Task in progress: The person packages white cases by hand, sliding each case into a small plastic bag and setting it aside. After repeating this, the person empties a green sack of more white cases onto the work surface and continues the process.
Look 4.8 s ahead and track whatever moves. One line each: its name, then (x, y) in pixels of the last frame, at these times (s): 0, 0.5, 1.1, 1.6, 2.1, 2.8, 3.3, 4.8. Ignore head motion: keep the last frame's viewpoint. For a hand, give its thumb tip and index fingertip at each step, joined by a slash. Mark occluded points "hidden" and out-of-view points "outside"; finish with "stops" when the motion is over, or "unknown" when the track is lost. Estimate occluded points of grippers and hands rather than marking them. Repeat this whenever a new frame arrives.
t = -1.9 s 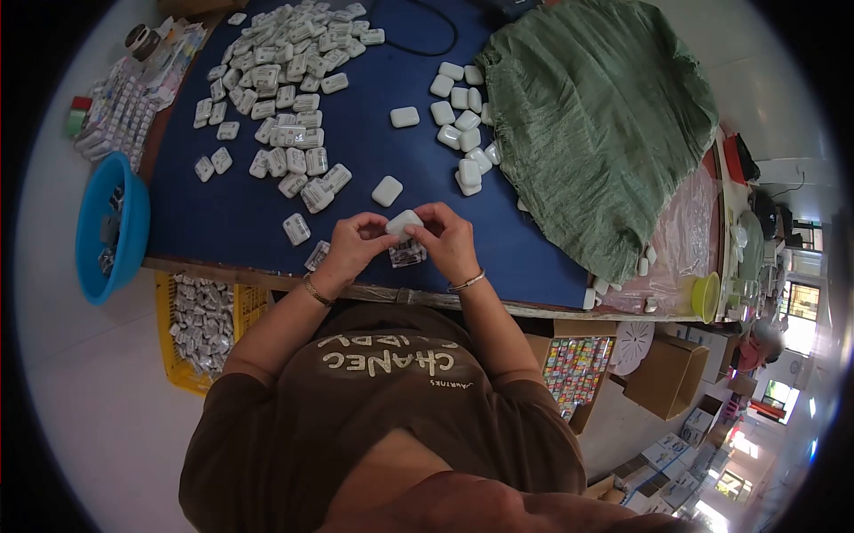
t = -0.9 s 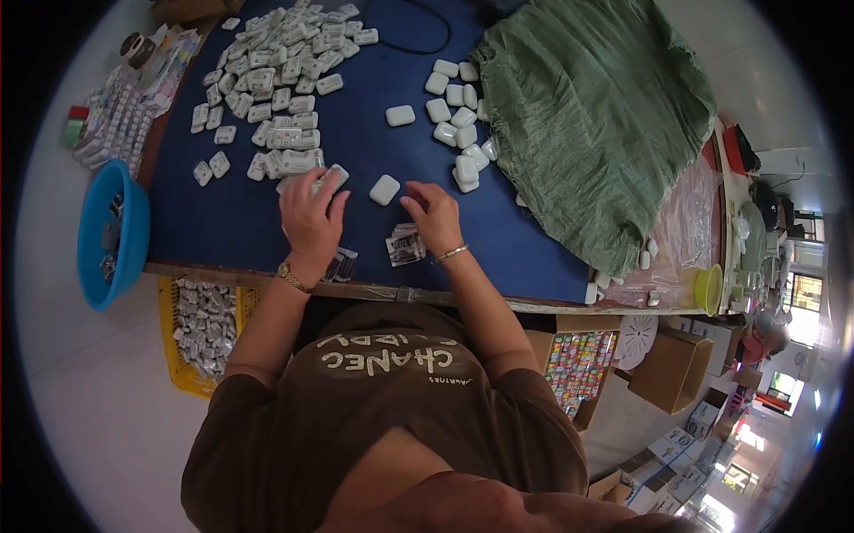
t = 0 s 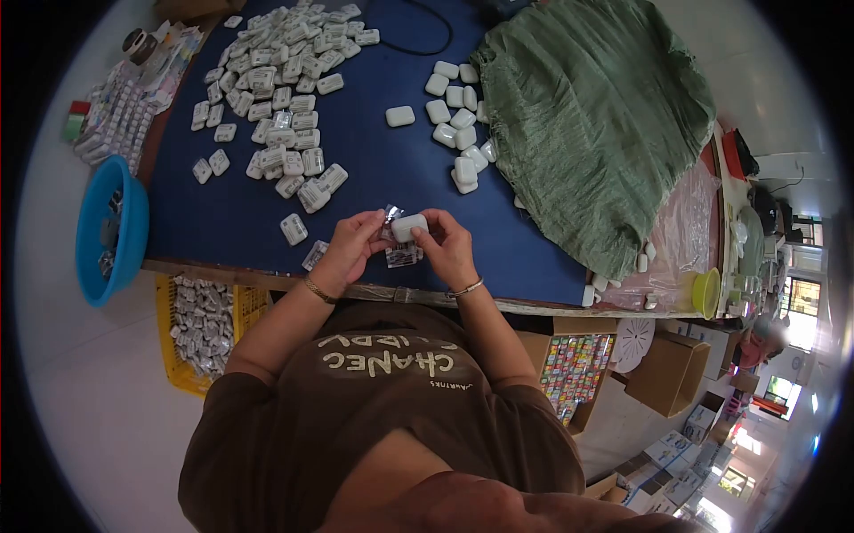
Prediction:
white case: (408, 228) (421, 204) (410, 221) (403, 224) (398, 227) (408, 225) (404, 263) (413, 210)
small printed plastic bag: (388, 221) (389, 227) (393, 231) (396, 231) (394, 234) (373, 241) (377, 238) (390, 222)
left hand: (380, 213)/(391, 218) (383, 225)/(385, 221) (383, 227)/(385, 226) (384, 232)/(385, 227) (392, 237)/(393, 230) (374, 223)/(378, 224) (378, 221)/(381, 227) (382, 227)/(385, 223)
right hand: (412, 233)/(416, 220) (428, 210)/(429, 197) (427, 227)/(418, 206) (416, 228)/(416, 205) (409, 226)/(409, 210) (424, 221)/(420, 205) (404, 259)/(397, 241) (425, 212)/(425, 192)

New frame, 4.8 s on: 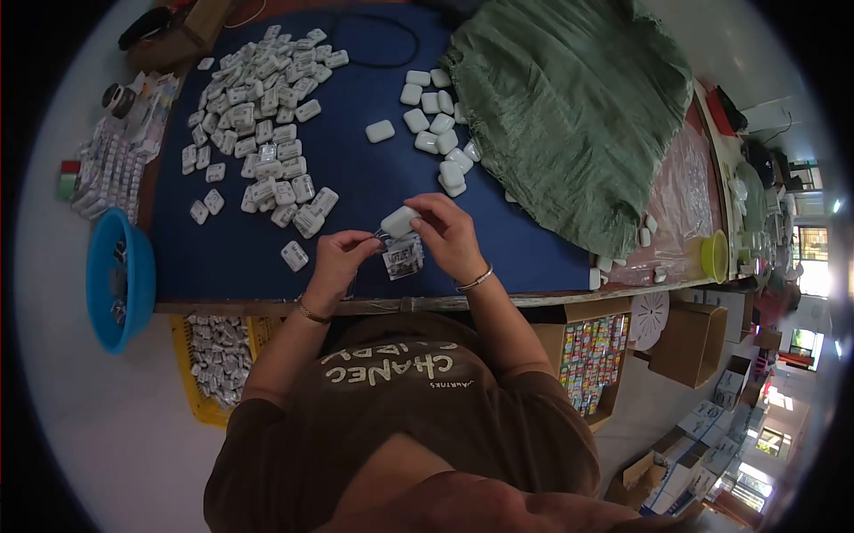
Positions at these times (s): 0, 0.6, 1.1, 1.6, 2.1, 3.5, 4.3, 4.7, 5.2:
white case: (399, 221) (388, 233) (378, 246) (289, 215) hidden hidden hidden hidden hidden
white case: hidden hidden hidden hidden hidden (443, 227) (413, 257) (427, 232) (419, 229)
small printed plastic bag: (383, 236) (384, 237) (378, 246) (289, 215) hidden hidden hidden hidden hidden
white case in printed bag: (294, 256) (294, 256) (294, 256) (283, 233) (273, 211) hidden hidden hidden hidden
left hand: (376, 242)/(379, 238) (379, 238)/(380, 231) (376, 234)/(385, 237) (302, 213)/(283, 195) (290, 216)/(248, 192) (409, 266)/(401, 251) (391, 240)/(399, 243) (385, 242)/(389, 242) (394, 247)/(394, 240)
right hand: (414, 222)/(410, 202) (399, 233)/(397, 214) (390, 237)/(385, 226) (381, 234)/(375, 220) (291, 206)/(310, 155) (459, 237)/(464, 214) (417, 258)/(419, 243) (430, 235)/(434, 216) (425, 231)/(426, 213)

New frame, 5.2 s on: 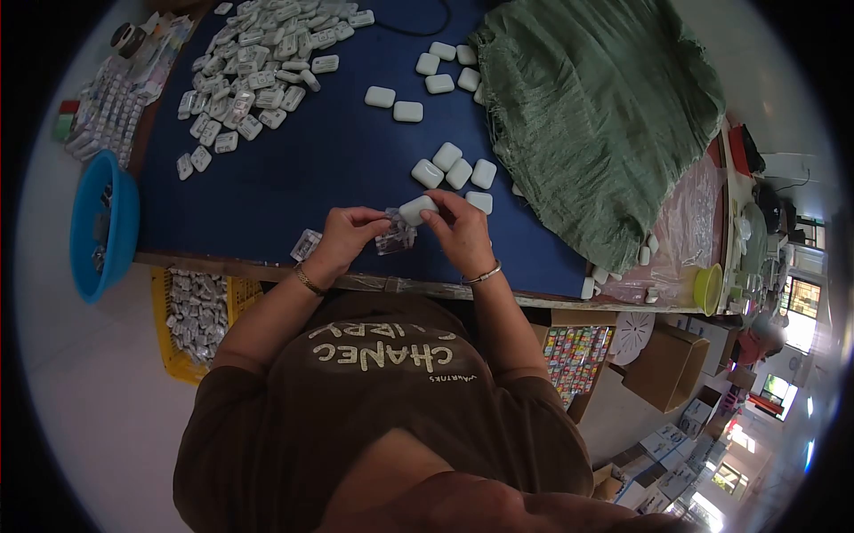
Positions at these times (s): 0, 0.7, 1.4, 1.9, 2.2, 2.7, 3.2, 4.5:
white case: (418, 209) (401, 216) (313, 147) (294, 123) stops
white case: (427, 173) (427, 173) (427, 173) (430, 176) (402, 216) (408, 193) (411, 199) (397, 209)
small printed plastic bag: (396, 220) (400, 220) (313, 147) (296, 123) hidden hidden hidden hidden
small printed plastic bag: hidden hidden hidden (397, 227) (380, 207) (387, 215) (383, 210) (392, 215)
left hand: (388, 223)/(389, 216) (395, 220)/(399, 220) (332, 164)/(322, 150) (390, 241)/(384, 235) (370, 200)/(380, 206) (373, 208)/(377, 209) (369, 204)/(380, 210) (379, 213)/(383, 206)
right hand: (425, 212)/(428, 194) (410, 216)/(412, 205) (424, 205)/(424, 191) (430, 186)/(436, 163) (400, 225)/(405, 206) (420, 197)/(424, 176) (428, 198)/(431, 177) (408, 213)/(412, 191)

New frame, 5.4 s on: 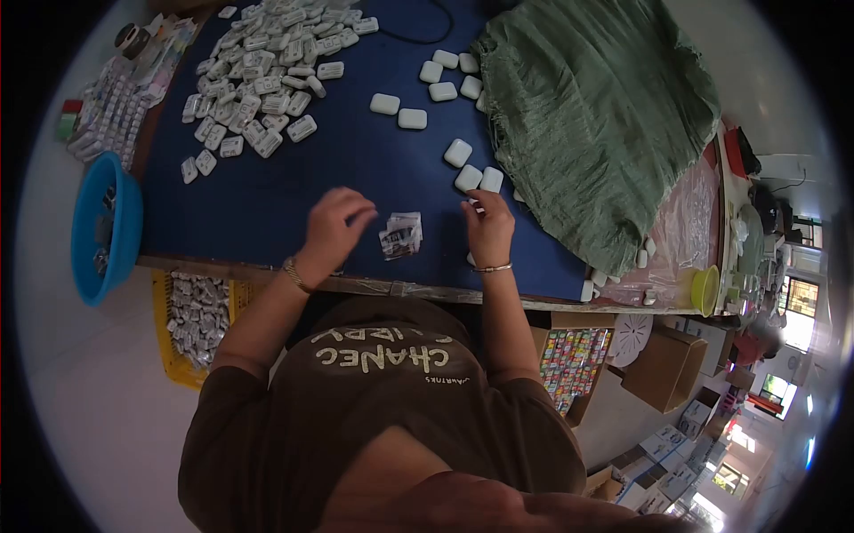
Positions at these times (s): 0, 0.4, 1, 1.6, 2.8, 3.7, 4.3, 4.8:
white case: (478, 205) (473, 210) (407, 225) (417, 205) (409, 221) (396, 228) (280, 152) (259, 167)
small printed plastic bag: hidden (403, 231) (391, 226) (398, 226) (400, 228) (396, 230) (279, 152) (258, 168)
left hand: (371, 216)/(365, 203) (399, 249)/(392, 244) (379, 218)/(385, 221) (384, 222)/(386, 222) (387, 231)/(390, 229) (393, 229)/(398, 230) (333, 181)/(324, 167) (396, 249)/(388, 245)
right hand: (464, 205)/(470, 191) (474, 214)/(484, 201) (414, 230)/(421, 210) (427, 210)/(433, 190) (419, 225)/(422, 207) (407, 224)/(408, 213) (458, 216)/(459, 206) (470, 254)/(480, 240)

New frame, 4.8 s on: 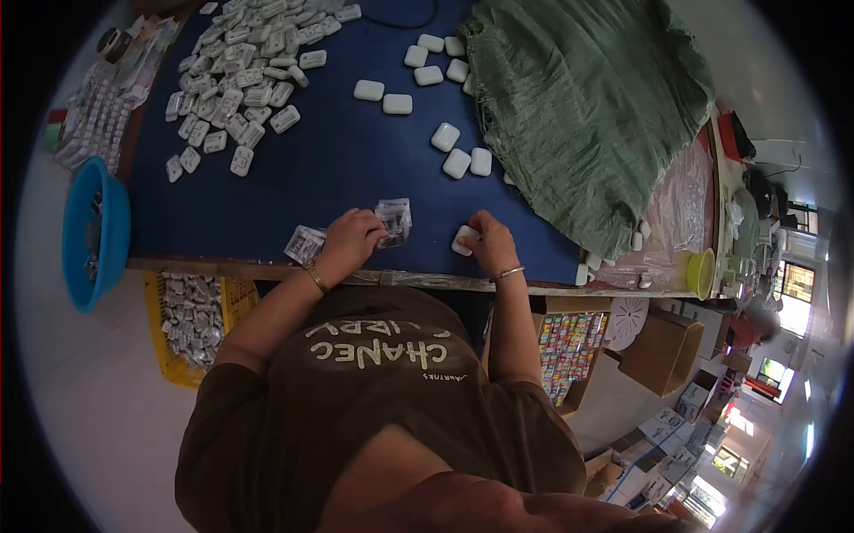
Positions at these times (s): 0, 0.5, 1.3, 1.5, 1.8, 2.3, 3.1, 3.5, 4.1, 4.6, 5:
white case: (464, 240) (385, 220) (392, 206) (389, 209) (383, 206) (380, 213) (374, 215) (307, 162) (259, 141) stops
white case: (456, 163) (456, 163) (456, 163) (456, 163) (456, 163) (456, 163) (456, 163) (456, 163) (418, 193) (397, 200) (398, 193)
small printed plastic bag: (391, 221) (374, 214) (380, 216) (383, 217) (381, 212) (380, 215) (374, 216) (307, 163) (261, 142) hidden hidden
left hand: (384, 237)/(376, 234) (368, 207)/(375, 215) (372, 219)/(373, 214) (372, 222)/(372, 214) (377, 217)/(379, 204) (378, 215)/(381, 201) (378, 212)/(378, 200) (326, 175)/(317, 156) (379, 225)/(377, 223) (363, 204)/(367, 204) (362, 205)/(364, 202)
right hand: (461, 239)/(471, 225) (393, 231)/(394, 212) (402, 211)/(395, 191) (400, 216)/(402, 191) (391, 211)/(397, 194) (390, 209)/(389, 194) (387, 216)/(383, 203) (408, 188)/(410, 165) (421, 201)/(425, 181) (404, 205)/(404, 191) (415, 206)/(405, 189)

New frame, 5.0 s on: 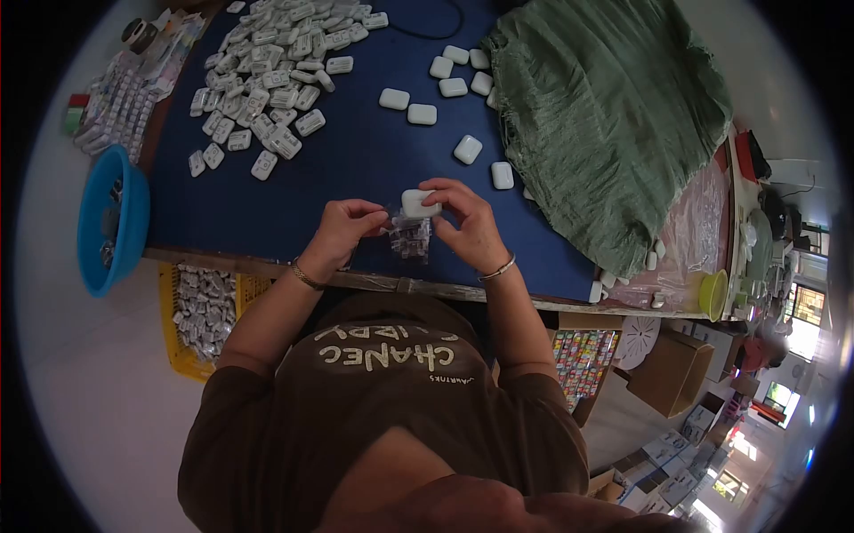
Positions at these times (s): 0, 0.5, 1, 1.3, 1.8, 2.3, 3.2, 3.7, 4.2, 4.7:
white case: (420, 203) (407, 214) (402, 216) (394, 224) (381, 217) (315, 158) stops
white case: (502, 175) (502, 175) (502, 175) (502, 175) (502, 175) (502, 174) (415, 220) (421, 200) (412, 207) (397, 219)
small printed plastic bag: (400, 220) (401, 221) (399, 221) (394, 225) (381, 217) (315, 158) stops
small printed plastic bag: hidden hidden hidden hidden hidden (413, 230) (398, 210) (400, 212) (405, 213) (397, 221)
left hand: (384, 213)/(386, 210) (387, 218)/(389, 212) (396, 219)/(400, 218) (393, 211)/(398, 211) (380, 203)/(385, 202) (414, 255)/(405, 248) (385, 206)/(391, 209) (392, 217)/(395, 213) (398, 215)/(401, 206) (397, 207)/(405, 212)
right hand: (436, 217)/(427, 199) (422, 218)/(418, 196) (415, 212)/(415, 199) (406, 220)/(403, 204) (396, 220)/(391, 202) (496, 178)/(510, 168) (424, 224)/(424, 205) (425, 203)/(430, 183) (418, 210)/(425, 192) (405, 219)/(404, 201)

